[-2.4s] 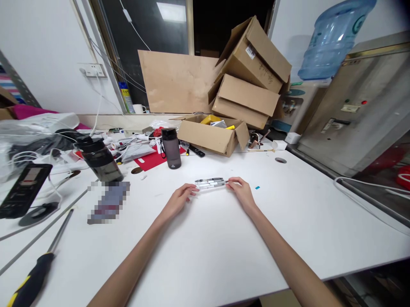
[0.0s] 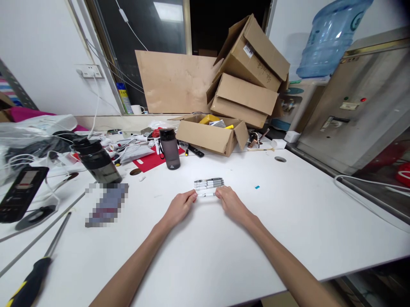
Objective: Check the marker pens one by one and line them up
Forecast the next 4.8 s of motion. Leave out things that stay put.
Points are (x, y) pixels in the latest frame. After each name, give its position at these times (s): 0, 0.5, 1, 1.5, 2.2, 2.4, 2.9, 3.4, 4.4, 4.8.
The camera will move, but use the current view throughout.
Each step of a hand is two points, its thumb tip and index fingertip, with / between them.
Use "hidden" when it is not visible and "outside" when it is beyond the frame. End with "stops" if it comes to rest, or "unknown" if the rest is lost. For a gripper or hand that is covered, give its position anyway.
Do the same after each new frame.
white pen with grey grip: (206, 194) (209, 194) (206, 194) (207, 194) (208, 195) (207, 194) (208, 194) (209, 193) (211, 186) (209, 187)
left hand: (197, 194)/(194, 204) (199, 192)/(203, 197) (202, 197)/(204, 194) (202, 197)/(205, 194) (203, 197)/(205, 195) (203, 197)/(205, 195) (204, 196)/(206, 195) (204, 195)/(205, 194) (200, 189)/(202, 193) (198, 187)/(200, 190)
right hand: (222, 196)/(220, 202) (221, 192)/(220, 200) (217, 194)/(214, 198) (217, 195)/(215, 195) (217, 196)/(216, 194) (218, 192)/(215, 194) (216, 195)/(214, 193) (220, 194)/(217, 191) (224, 183)/(224, 180) (230, 177)/(231, 174)

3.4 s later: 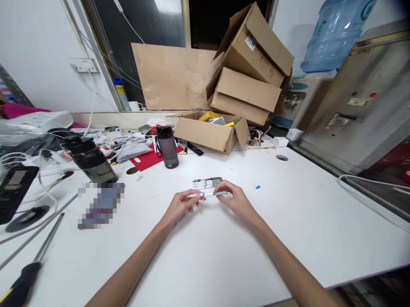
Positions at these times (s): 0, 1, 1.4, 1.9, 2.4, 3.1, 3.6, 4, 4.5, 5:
white pen with grey grip: (208, 194) (209, 186) stops
left hand: (203, 196)/(204, 195) (198, 190)/(200, 193) (196, 188)/(199, 191) (195, 187)/(197, 190) (196, 188)/(198, 190) (198, 190)/(200, 193) (199, 192)/(201, 190) (192, 187)/(194, 186) (195, 189)/(196, 187) (196, 191)/(198, 189)
right hand: (219, 195)/(216, 193) (224, 184)/(223, 181) (230, 178)/(231, 174) (233, 175)/(234, 173) (227, 180)/(224, 190) (222, 185)/(222, 194) (223, 184)/(222, 191) (231, 178)/(231, 185) (231, 179)/(231, 179) (232, 178)/(232, 179)

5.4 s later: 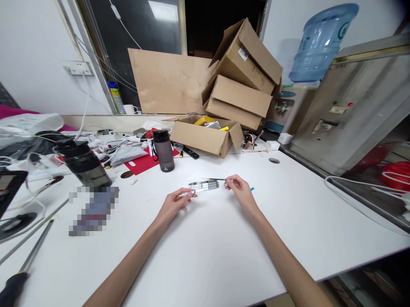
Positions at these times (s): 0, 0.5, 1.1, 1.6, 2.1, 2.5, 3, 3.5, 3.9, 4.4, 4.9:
right hand: (226, 180)/(227, 182) (229, 178)/(228, 185) (231, 176)/(230, 188) (232, 175)/(231, 190) (234, 174)/(233, 191) (230, 177)/(230, 191) (224, 182)/(224, 188) (225, 182)/(225, 184) (225, 182)/(225, 183) (219, 187)/(219, 187) (219, 185)/(213, 191)

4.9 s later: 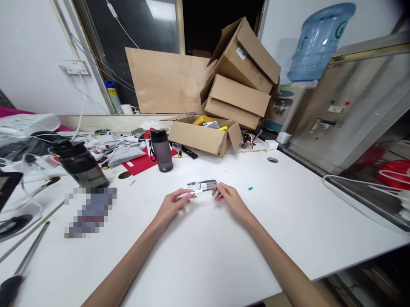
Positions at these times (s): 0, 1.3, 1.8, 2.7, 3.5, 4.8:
left hand: (193, 194)/(193, 192) (191, 193)/(192, 192) (193, 195)/(194, 193) (196, 197)/(198, 197) (193, 195)/(195, 198) (196, 197)/(196, 200)
right hand: (217, 185)/(212, 191) (221, 183)/(218, 182) (213, 191)/(211, 188) (215, 188)/(211, 192) stops

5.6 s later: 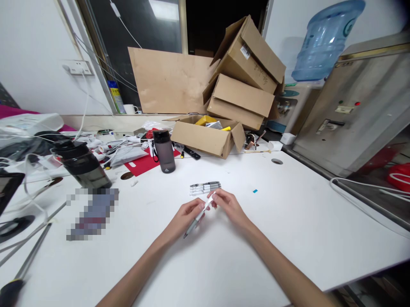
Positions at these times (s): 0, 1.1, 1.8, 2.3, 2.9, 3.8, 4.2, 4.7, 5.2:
white pen with grey grip: (199, 217) (235, 195) (234, 194) (236, 194) (236, 195) (235, 194) (237, 192) (216, 199) (211, 205)
left hand: (205, 204)/(208, 212) (201, 210)/(202, 217) (200, 211)/(203, 217) (200, 211)/(203, 217) (200, 211)/(203, 216) (200, 212)/(203, 217) (200, 212)/(204, 216) (201, 208)/(206, 200) (203, 205)/(204, 206)
right hand: (213, 195)/(210, 200) (248, 177)/(251, 184) (249, 179)/(251, 181) (249, 178)/(250, 179) (248, 179)/(251, 181) (249, 178)/(252, 180) (250, 176)/(249, 178) (216, 199)/(213, 196) (214, 202)/(209, 202)

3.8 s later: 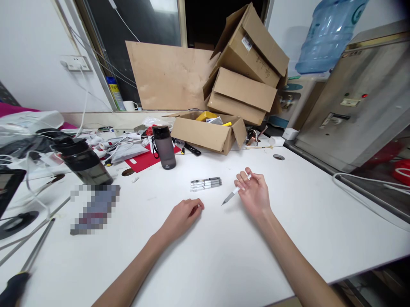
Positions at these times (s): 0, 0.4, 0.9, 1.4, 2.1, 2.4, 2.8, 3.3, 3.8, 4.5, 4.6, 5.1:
white pen with grey grip: (236, 189) (238, 187) (217, 194) (211, 200) (208, 190) (206, 199) (206, 217) (207, 218) (211, 217) stops
left hand: (201, 207)/(204, 212) (201, 208)/(205, 211) (202, 203)/(207, 196) (204, 200)/(205, 201) (193, 192)/(193, 193) (195, 204)/(196, 201) (195, 224)/(199, 218) (194, 226)/(199, 220) (195, 206)/(196, 205) (189, 194)/(190, 191) (189, 194)/(191, 191) (193, 196)/(192, 191)
right hand: (250, 173)/(253, 175) (251, 171)/(250, 173) (216, 194)/(214, 191) (215, 198)/(210, 198) (223, 188)/(219, 188) (223, 196)/(219, 194) (224, 214)/(219, 214) (225, 215)/(219, 214) (225, 196)/(221, 198) (225, 191)/(222, 185) (225, 191)/(222, 185) (219, 193)/(217, 191)

